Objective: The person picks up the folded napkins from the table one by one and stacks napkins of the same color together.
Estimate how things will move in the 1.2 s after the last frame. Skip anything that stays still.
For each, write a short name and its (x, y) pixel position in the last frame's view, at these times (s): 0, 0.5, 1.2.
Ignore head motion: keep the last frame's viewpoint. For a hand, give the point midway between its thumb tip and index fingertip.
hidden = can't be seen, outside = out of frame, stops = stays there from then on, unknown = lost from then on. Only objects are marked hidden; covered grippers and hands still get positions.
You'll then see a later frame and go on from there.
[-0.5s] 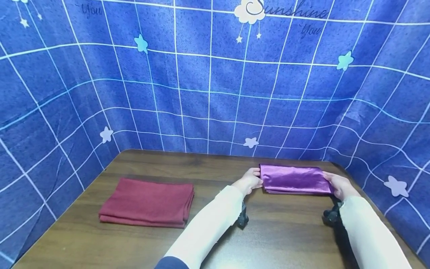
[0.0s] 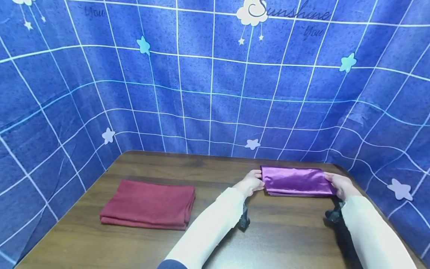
left hand: (259, 179) (258, 178) (250, 174)

